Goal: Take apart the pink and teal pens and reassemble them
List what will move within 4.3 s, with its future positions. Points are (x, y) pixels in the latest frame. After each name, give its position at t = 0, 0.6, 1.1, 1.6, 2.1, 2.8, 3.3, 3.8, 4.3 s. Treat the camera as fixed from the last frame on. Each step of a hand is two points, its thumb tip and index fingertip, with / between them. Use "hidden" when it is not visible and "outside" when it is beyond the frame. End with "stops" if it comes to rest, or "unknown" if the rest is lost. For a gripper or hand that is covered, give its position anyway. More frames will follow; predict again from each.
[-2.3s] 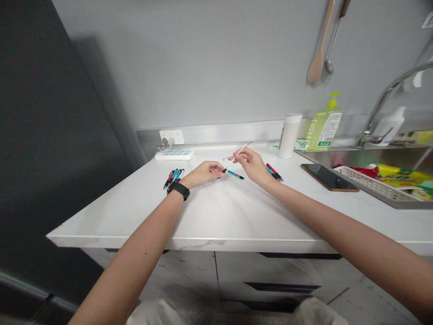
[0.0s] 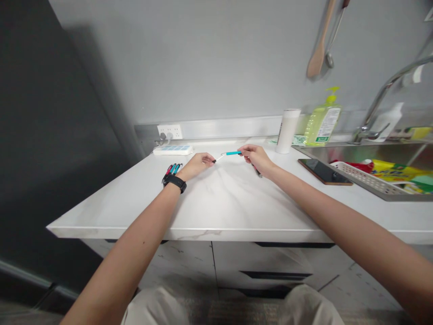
teal pen barrel: (235, 153) (240, 152) (237, 156) (235, 155) (243, 145) (238, 151) (237, 154) stops
black pen grip section: (214, 162) (216, 163) (217, 164) (221, 165) (226, 163) (227, 164) (226, 163) stops
thin white ink refill: (221, 157) (224, 159) (224, 161) (228, 159) (232, 157) hidden hidden hidden hidden
left hand: (214, 167)/(215, 163) (216, 168)/(217, 164) (217, 168)/(218, 164) (224, 172)/(225, 165) (226, 170)/(226, 169) (226, 170)/(225, 173) (225, 167)/(224, 171) (225, 167)/(224, 171) (224, 167)/(223, 166)
right hand: (241, 154)/(238, 153) (246, 151)/(242, 150) (243, 153)/(240, 152) (240, 153)/(243, 147) (246, 142)/(250, 135) (241, 147)/(240, 143) (239, 148)/(239, 146) (240, 149)/(241, 146) (238, 147)/(243, 148)

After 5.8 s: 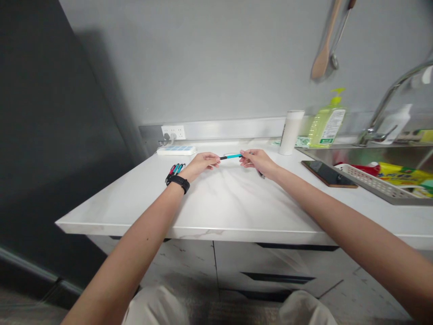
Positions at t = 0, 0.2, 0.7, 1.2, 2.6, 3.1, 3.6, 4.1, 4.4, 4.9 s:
teal pen barrel: (235, 156) (234, 158) (234, 160) (233, 159) (234, 158) (236, 160) (236, 161) (250, 162) (251, 168) (251, 169)
black pen grip section: (223, 158) (223, 159) (224, 159) (223, 159) (224, 159) (226, 161) (226, 162) (249, 173) (252, 175) (252, 175)
left hand: (221, 161)/(219, 161) (220, 160)/(219, 160) (220, 160)/(220, 160) (220, 159)/(219, 160) (221, 159)/(220, 160) (224, 161)/(222, 161) (226, 164)/(223, 163) (225, 178)/(220, 179) stops
right hand: (238, 154)/(240, 157) (236, 158)/(240, 155) (237, 157)/(240, 157) (235, 158)/(239, 158) (236, 156)/(238, 154) (239, 157)/(240, 155) (238, 158)/(240, 157) (249, 156)/(253, 151) (254, 161)/(253, 159) (270, 166)/(274, 165)

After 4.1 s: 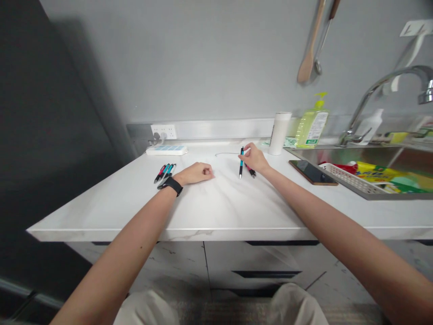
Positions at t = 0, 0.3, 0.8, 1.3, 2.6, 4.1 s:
left hand: (217, 178)/(211, 179) (215, 178)/(211, 179) (214, 178)/(212, 179) (214, 178)/(211, 179) (214, 178)/(212, 179) (258, 168)/(248, 171)
right hand: (241, 157)/(244, 151) (246, 161)/(245, 159) (261, 166)/(264, 164) (257, 162)/(264, 163) (257, 166)/(260, 163) (259, 165)/(258, 165)

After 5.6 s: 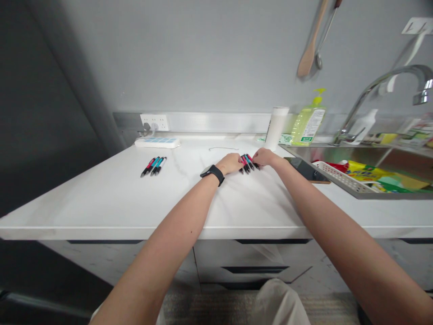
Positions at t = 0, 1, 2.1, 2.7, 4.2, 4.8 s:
bunch of pink and teal pens: (248, 163) (242, 171) stops
white and black pen: (161, 165) hidden (215, 152) stops
left hand: (242, 165)/(241, 165) (172, 154)/(172, 152) (208, 156)/(211, 154) (204, 159)/(200, 153) (199, 149)/(199, 156) (199, 155)/(196, 156)

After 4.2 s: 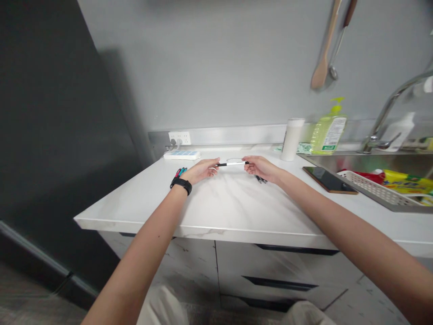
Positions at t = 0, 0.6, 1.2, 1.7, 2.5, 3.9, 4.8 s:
black pen grip with white refill: (223, 164) (223, 164) (228, 173) (223, 166) stops
left hand: (220, 159)/(219, 166) (220, 165)/(217, 166) (228, 173)/(224, 182) (225, 175)/(223, 173) (222, 166)/(221, 165) (224, 163)/(221, 164) (226, 166)/(223, 164)
right hand: (244, 159)/(242, 160) (244, 157)/(241, 162) (242, 160)/(240, 164) (241, 163)/(242, 164) (241, 163)/(239, 164) (236, 167)/(238, 164) (236, 169)/(236, 166)

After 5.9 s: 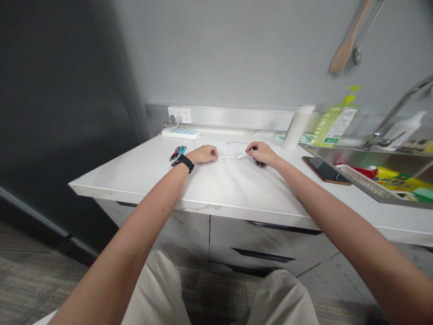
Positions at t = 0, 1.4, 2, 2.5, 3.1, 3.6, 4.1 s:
white and black pen: (244, 154) (234, 155) (241, 153) (246, 157) (240, 156) stops

